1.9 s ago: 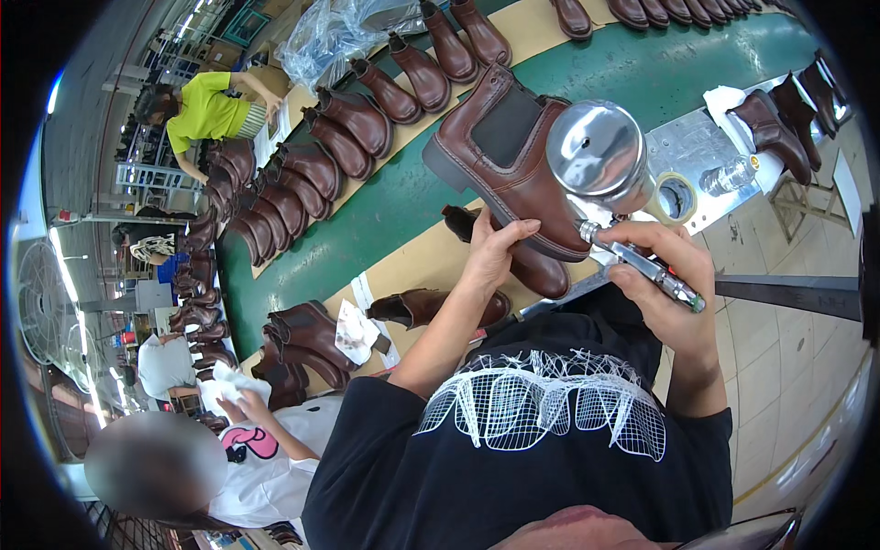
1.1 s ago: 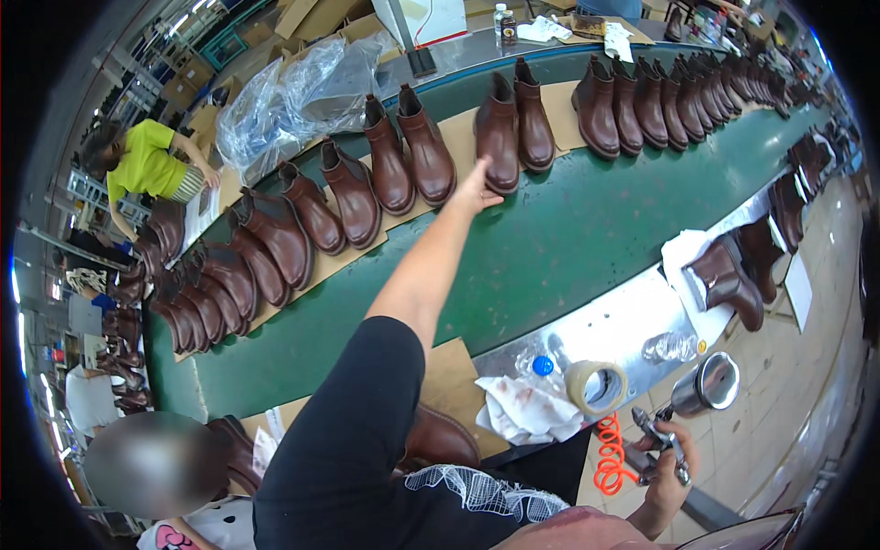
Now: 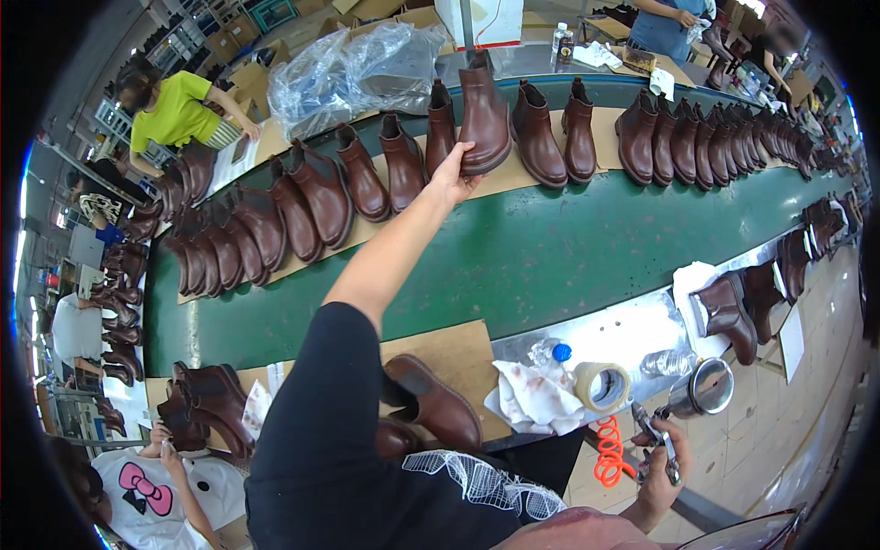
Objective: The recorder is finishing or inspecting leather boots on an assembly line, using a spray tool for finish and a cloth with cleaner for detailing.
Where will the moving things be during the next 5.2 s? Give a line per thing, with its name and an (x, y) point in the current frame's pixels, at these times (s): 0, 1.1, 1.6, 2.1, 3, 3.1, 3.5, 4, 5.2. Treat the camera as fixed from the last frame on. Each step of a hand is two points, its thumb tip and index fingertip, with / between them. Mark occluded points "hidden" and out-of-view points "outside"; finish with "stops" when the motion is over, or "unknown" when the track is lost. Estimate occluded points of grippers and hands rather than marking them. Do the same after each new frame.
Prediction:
metal spray gun with cup: (677, 419) (533, 519) (525, 511) outside (479, 527) (481, 526) (528, 514) (553, 507) (615, 459)
brown leather ankle boot: (483, 117) (386, 432) (387, 433) (399, 448) (375, 445) (375, 448) (394, 448) (405, 445) (412, 422)
left hand: (469, 142)/(476, 154) (317, 413)/(391, 402) (317, 415)/(389, 402) (329, 423)/(417, 409) (306, 426)/(382, 409) (306, 429)/(381, 413) (309, 434)/(383, 414) (321, 433)/(399, 403) (337, 431)/(400, 394)
right hand: (660, 448)/(657, 424) outside/(516, 528) (499, 545)/(512, 521) outside outside/(479, 543) outside/(478, 543) (499, 543)/(513, 527) (523, 535)/(535, 517) (584, 488)/(585, 460)

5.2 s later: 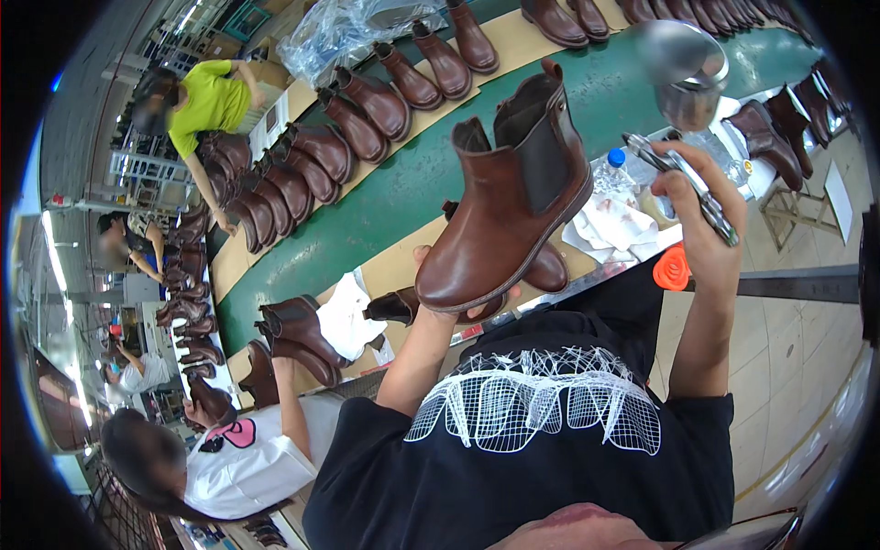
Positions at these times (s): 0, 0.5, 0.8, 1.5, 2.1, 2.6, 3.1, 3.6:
metal spray gun with cup: (681, 131) (661, 198) (657, 205) (642, 184) (647, 215) (674, 237) (562, 153) (531, 178)
brown leather ankle boot: (505, 199) (492, 118) (503, 58) (514, 38) stops
brown leather ankle boot: (472, 37) (472, 37) (472, 37) (471, 40) outside (425, 83) (448, 184) (440, 194)
left hand: (433, 240)/(487, 208) (463, 178)/(492, 147) (489, 72)/(514, 77) (479, 56)/(490, 78) (431, 31)/(452, 36) (397, 116)/(436, 84) (510, 239)/(486, 202) (508, 249)/(482, 210)
right hand: (673, 172)/(660, 149) (659, 247)/(650, 222) (656, 248)/(644, 228) (639, 216)/(633, 209) (644, 258)/(636, 241) (667, 299)/(655, 254) (562, 255)/(549, 202) (531, 267)/(530, 223)

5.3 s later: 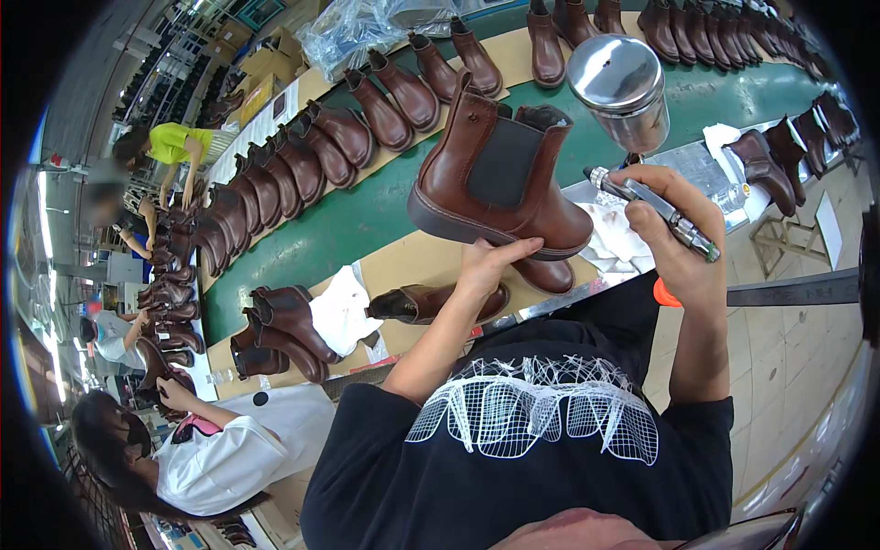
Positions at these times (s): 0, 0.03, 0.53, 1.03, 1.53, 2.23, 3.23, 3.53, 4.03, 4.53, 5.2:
metal spray gun with cup: (633, 151) (635, 150) (651, 138) (572, 194) (557, 217) (701, 215) (718, 182) (711, 178) (709, 176) (728, 204) (696, 127)
brown leather ankle boot: (498, 176) (499, 174) (495, 177) (463, 175) (458, 170) (450, 168) (519, 40) (521, 48) (521, 56) stops
brown leather ankle boot: (476, 59) (476, 59) (476, 59) (476, 59) (476, 59) (476, 59) (476, 59) (476, 59) outside outside (475, 132)
left hand: (539, 247)/(521, 213) (539, 247)/(521, 213) (523, 239)/(514, 206) (538, 232)/(516, 202) (539, 227)/(522, 205) (420, 178)/(456, 170) (511, 72)/(517, 83) (503, 84)/(510, 98) (483, 62)/(487, 74) (397, 31)/(454, 21) (520, 197)/(493, 166)
right hand: (625, 210)/(622, 185) (627, 206)/(624, 181) (641, 186)/(639, 166) (570, 263)/(576, 225) (560, 286)/(564, 249) (695, 268)/(682, 237) (724, 202)/(711, 206) (719, 197)/(706, 202) (714, 196)/(704, 201) (732, 244)/(715, 225) (685, 206)/(672, 163)

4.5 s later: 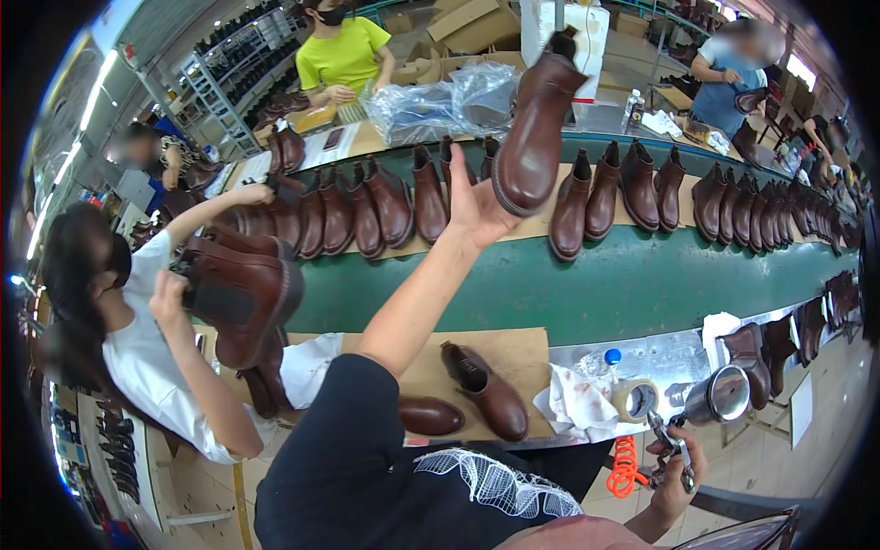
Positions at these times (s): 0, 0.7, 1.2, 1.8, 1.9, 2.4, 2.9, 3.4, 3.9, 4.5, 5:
metal spray gun with cup: (692, 419) (682, 401) (624, 404) (637, 405) (657, 402) (635, 402) (613, 405) (574, 421) (590, 417) (638, 410) (611, 415)
brown leather ankle boot: (536, 131) (506, 310) (495, 324) (501, 334) (503, 339) (482, 359) (467, 366) (468, 365) (467, 368) (465, 387) (471, 374)
left hand: (476, 150)/(530, 159) (518, 359)/(507, 318) (509, 373)/(497, 336) (493, 364)/(495, 335) (480, 359)/(494, 338) (452, 338)/(504, 355) (454, 341)/(516, 373) (454, 343)/(514, 361) (448, 341)/(507, 359) (456, 363)/(503, 363) (447, 359)/(490, 368)
right hand: (679, 455)/(673, 429) (640, 454)/(649, 418) (588, 455)/(604, 425) (589, 455)/(607, 425) (610, 446)/(626, 416) (594, 447)/(611, 418) (572, 451)/(588, 423) (538, 469)/(558, 445) (558, 456)/(570, 437) (600, 444)/(612, 420) (586, 445)/(589, 424)

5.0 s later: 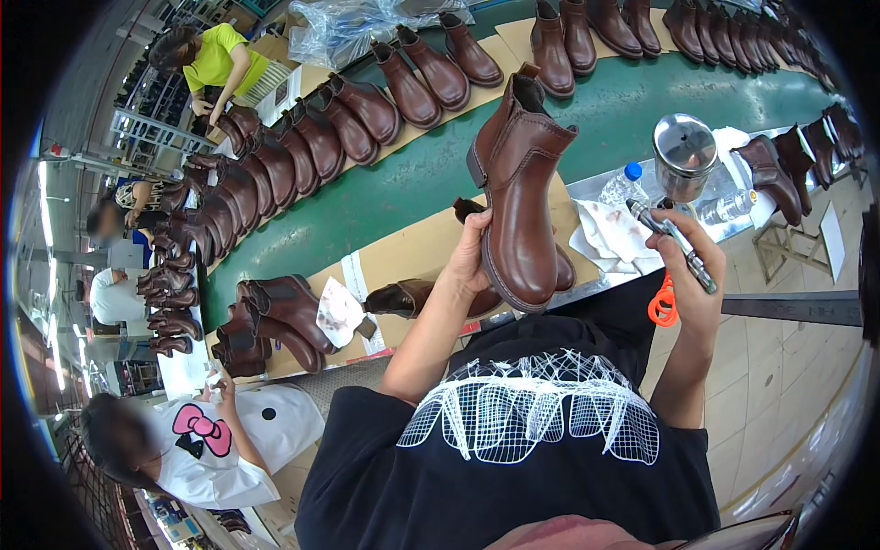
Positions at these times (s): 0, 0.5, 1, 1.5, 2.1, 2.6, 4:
metal spray gun with cup: (677, 197) (653, 205) (690, 199) (695, 208) (693, 207) (677, 215) (650, 222)
brown leather ankle boot: (520, 192) (515, 188) (520, 190) (559, 243) (551, 239) (556, 205) (553, 233)
brown leather ankle boot: (561, 269) (561, 269) (561, 269) (561, 269) (561, 269) (561, 269) (507, 254)
brown leather ankle boot: (410, 298) (410, 298) (410, 298) (410, 298) (410, 298) (410, 298) (471, 289)
left hand: (487, 205)/(533, 205) (487, 203)/(522, 205) (495, 215)/(522, 209) (541, 270)/(561, 253) (545, 258)/(558, 255) (563, 217)/(580, 214) (490, 243)/(455, 264)
right hand: (666, 237)/(658, 216) (644, 247)/(638, 225) (672, 238)/(672, 219) (680, 231)/(684, 220) (690, 226)/(693, 218) (664, 242)/(664, 220) (646, 259)/(645, 235)

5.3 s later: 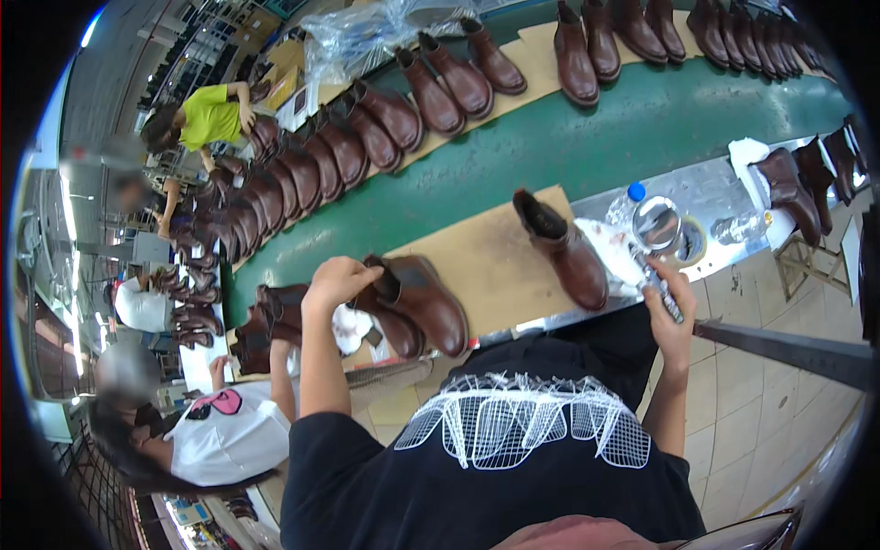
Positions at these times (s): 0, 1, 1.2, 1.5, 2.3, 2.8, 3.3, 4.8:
metal spray gun with cup: (656, 253) (671, 254) (676, 259) (694, 269) (637, 270) (589, 264) (560, 231) (602, 255)
brown leather ankle boot: (492, 58) (491, 48) (478, 37) (410, 44) (431, 236) (446, 248) (452, 254) (473, 282)
brown leather ankle boot: (422, 300) (399, 282) stops
brown leather ankle boot: (392, 323) (374, 299) stops
left hand: (383, 268)/(367, 277) (511, 61)/(514, 71) (491, 63)/(498, 68) (415, 91)/(462, 68) (413, 233)/(466, 214) (476, 288)/(462, 244) (489, 298)/(463, 253) (447, 278)/(486, 265)
right hand: (650, 290)/(656, 264) (656, 277)/(661, 261) (661, 287)/(664, 267) (673, 304)/(676, 271) (614, 343)/(621, 284) (570, 344)/(574, 290) (554, 302)/(555, 265) (585, 310)/(589, 277)

